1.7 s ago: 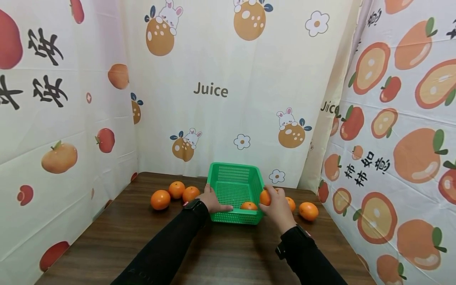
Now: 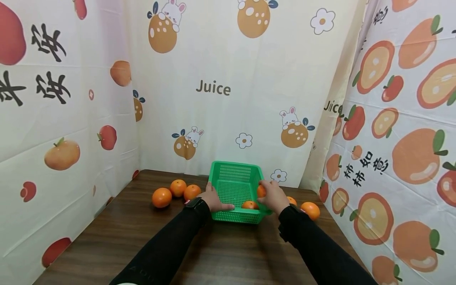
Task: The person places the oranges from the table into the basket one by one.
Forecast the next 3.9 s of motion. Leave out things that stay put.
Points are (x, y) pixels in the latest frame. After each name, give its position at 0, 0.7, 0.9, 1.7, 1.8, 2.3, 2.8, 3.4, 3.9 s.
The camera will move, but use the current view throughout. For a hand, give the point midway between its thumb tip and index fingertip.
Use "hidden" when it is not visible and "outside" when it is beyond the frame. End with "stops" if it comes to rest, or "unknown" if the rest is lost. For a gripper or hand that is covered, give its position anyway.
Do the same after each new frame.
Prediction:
orange: (264, 191) (261, 189) (260, 189) (257, 190) (255, 191) (255, 189) (254, 189) (252, 190) (252, 191)
right hand: (258, 193) (255, 192) (253, 191) (249, 192) stops

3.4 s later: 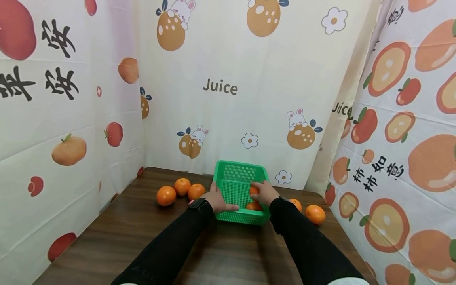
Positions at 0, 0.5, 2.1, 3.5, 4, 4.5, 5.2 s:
right hand: (250, 191) (251, 193) (250, 195) (251, 191) (253, 193) (257, 193) (270, 196)

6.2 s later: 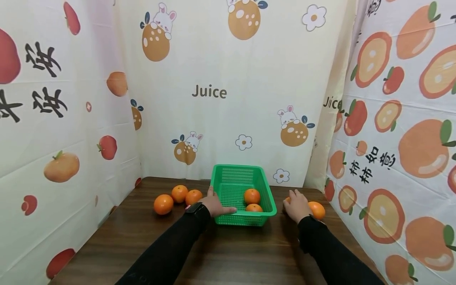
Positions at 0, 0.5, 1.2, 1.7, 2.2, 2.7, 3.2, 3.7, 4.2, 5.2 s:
orange: (293, 205) (293, 205) (289, 208) (287, 212) (286, 217) (285, 218) (285, 220) (286, 220) (287, 214) (285, 207)
right hand: (289, 197) (287, 199) (284, 207) (280, 214) (278, 218) (276, 217) (277, 220) (280, 223) (281, 216) (281, 208)

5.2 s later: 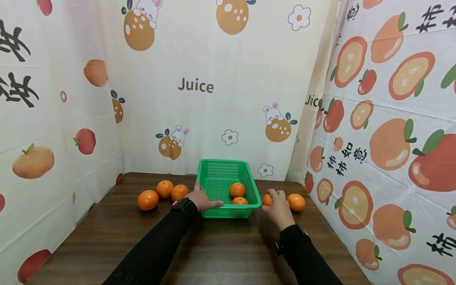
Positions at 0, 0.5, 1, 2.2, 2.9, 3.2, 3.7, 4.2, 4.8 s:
orange: (270, 200) (269, 197) (264, 194) (250, 195) (248, 194) (245, 195) (240, 195) (236, 194) (231, 193)
right hand: (266, 201) (263, 197) (258, 194) (242, 195) (241, 194) (239, 194) (234, 193) (228, 193) (224, 193)

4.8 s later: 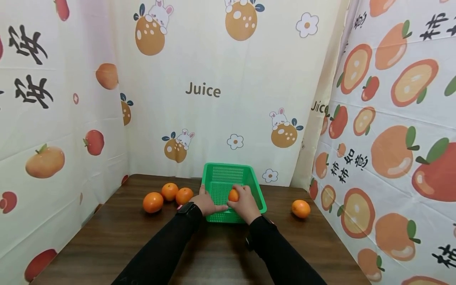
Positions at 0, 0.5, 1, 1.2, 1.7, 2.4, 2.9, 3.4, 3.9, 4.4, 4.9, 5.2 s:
orange: (237, 196) (235, 197) (234, 200) (233, 201) (231, 202) (231, 202) (231, 202) (223, 201) stops
right hand: (229, 196) (227, 197) (228, 195) (227, 197) (227, 199) (225, 201) (224, 203) (218, 200) stops

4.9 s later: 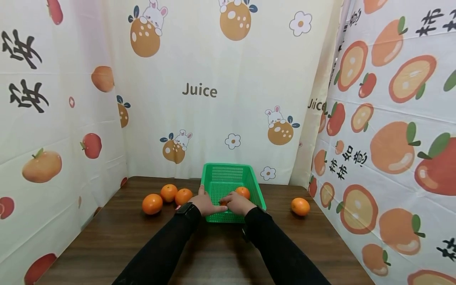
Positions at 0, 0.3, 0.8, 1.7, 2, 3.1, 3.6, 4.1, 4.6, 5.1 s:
right hand: (223, 205) (222, 205) (221, 205) (224, 203) (230, 197) (249, 201) (259, 202) (264, 204) (269, 204) (276, 207)

